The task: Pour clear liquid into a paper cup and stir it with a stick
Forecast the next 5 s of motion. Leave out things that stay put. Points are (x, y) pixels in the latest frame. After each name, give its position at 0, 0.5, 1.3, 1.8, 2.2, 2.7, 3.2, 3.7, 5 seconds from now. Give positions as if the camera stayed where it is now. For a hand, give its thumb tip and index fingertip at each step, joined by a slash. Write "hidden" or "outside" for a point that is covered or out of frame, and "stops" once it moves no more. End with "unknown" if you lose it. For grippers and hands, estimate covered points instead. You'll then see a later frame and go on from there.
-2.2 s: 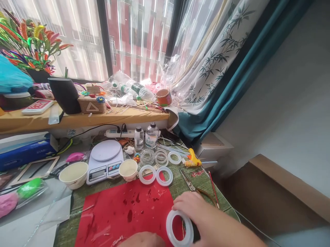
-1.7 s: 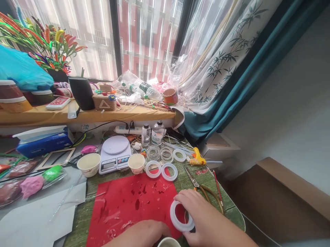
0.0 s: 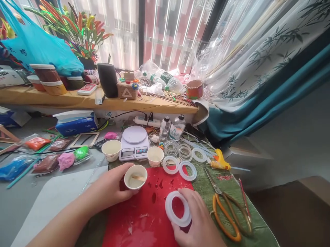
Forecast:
white paper cup with clear liquid: (136, 178) (134, 177) (144, 187) (148, 191) (148, 189) (161, 189) (156, 185) stops
wooden stirring stick: (139, 178) (137, 177) (147, 185) (156, 187) (156, 184) (171, 180) (168, 181) (166, 182) (165, 181)
translucent white ring mold: (178, 208) (176, 202) (197, 197) stops
translucent white ring mold: (177, 210) (167, 203) stops
left hand: (136, 190)/(138, 176) (138, 189)/(139, 173) (138, 194)/(148, 179) (140, 197)/(151, 182) (139, 196)/(151, 180) (150, 196)/(166, 179) (150, 186)/(157, 171) (146, 186)/(157, 170) (147, 188)/(160, 174)
right hand: (180, 221)/(178, 191) (176, 213)/(183, 187) (195, 209)/(193, 197) (164, 188)/(172, 203) (164, 186)/(174, 199) (180, 181)/(182, 193) (176, 185)/(179, 197) (174, 184)/(177, 196) (173, 182)/(175, 192)

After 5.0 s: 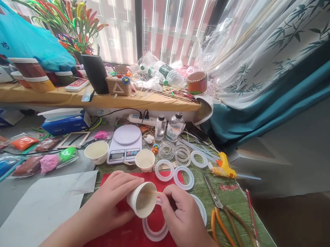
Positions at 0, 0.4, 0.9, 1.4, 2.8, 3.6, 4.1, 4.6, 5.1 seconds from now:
wooden stirring stick: (152, 193) (154, 190) (150, 197) (154, 189) (155, 190) (156, 189) (157, 198) (154, 193) (153, 193)
left hand: (131, 200)/(146, 185) (132, 200)/(147, 186) (134, 196)/(144, 182) (138, 200)/(148, 184) stops

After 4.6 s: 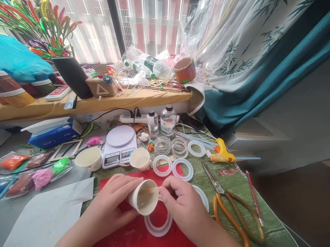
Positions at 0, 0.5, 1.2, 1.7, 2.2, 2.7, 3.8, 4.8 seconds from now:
right hand: (159, 190)/(163, 200) (157, 193)/(163, 204) (158, 194)/(162, 205) (157, 198)/(163, 209) (159, 196)/(164, 207) (159, 196)/(163, 207) (158, 195)/(165, 205) (161, 196)/(168, 205)

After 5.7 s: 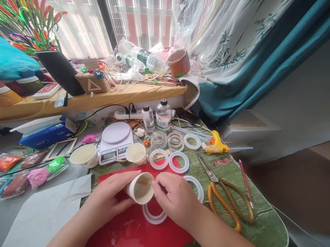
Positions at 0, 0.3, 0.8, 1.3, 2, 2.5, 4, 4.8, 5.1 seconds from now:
wooden stirring stick: (147, 183) (147, 183) (148, 182) (146, 182) (148, 187) (147, 180) (148, 190) (147, 184) (149, 184)

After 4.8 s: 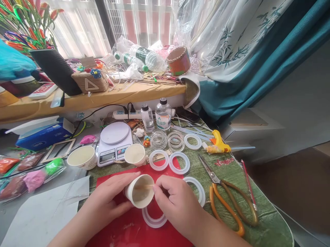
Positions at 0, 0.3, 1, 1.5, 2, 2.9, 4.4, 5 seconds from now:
white paper cup with clear liquid: (141, 191) (141, 191) (140, 192) (140, 190) (140, 191) (140, 195) (141, 197) (143, 199)
wooden stirring stick: (147, 187) (148, 186) (146, 191) (144, 188) (142, 191) (146, 185) (149, 191) (146, 198)
left hand: (135, 199)/(140, 177) (135, 199)/(140, 177) (136, 198)/(140, 177) (138, 198)/(139, 179) (135, 199)/(139, 177) (134, 200)/(138, 181) (134, 202)/(140, 185) (136, 204)/(142, 184)
right hand: (154, 189)/(165, 200) (155, 188)/(165, 199) (155, 190)/(165, 202) (154, 191)/(163, 203) (153, 192)/(164, 204) (154, 189)/(165, 201) (153, 189)/(162, 200) (151, 195)/(162, 206)

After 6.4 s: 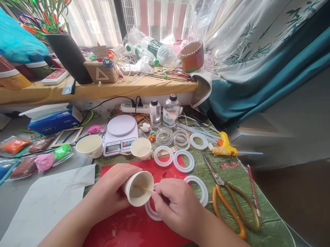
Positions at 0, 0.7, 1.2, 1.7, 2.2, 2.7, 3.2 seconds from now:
white paper cup with clear liquid: (139, 188) (140, 189) (140, 189) (140, 190) (139, 197) (139, 195) (136, 197)
wooden stirring stick: (144, 189) (147, 182) (147, 180) (143, 198) (146, 204) (144, 200) (140, 203)
left hand: (139, 193)/(142, 175) (139, 192)/(143, 176) (140, 194)/(144, 179) (136, 195)/(143, 177) (135, 209)/(141, 187) (136, 208)/(144, 191) (138, 202)/(144, 185)
right hand: (154, 194)/(165, 206) (158, 186)/(165, 199) (155, 187)/(164, 200) (153, 199)/(163, 217) (154, 207)/(163, 224) (155, 211)/(160, 236) (149, 204)/(159, 224)

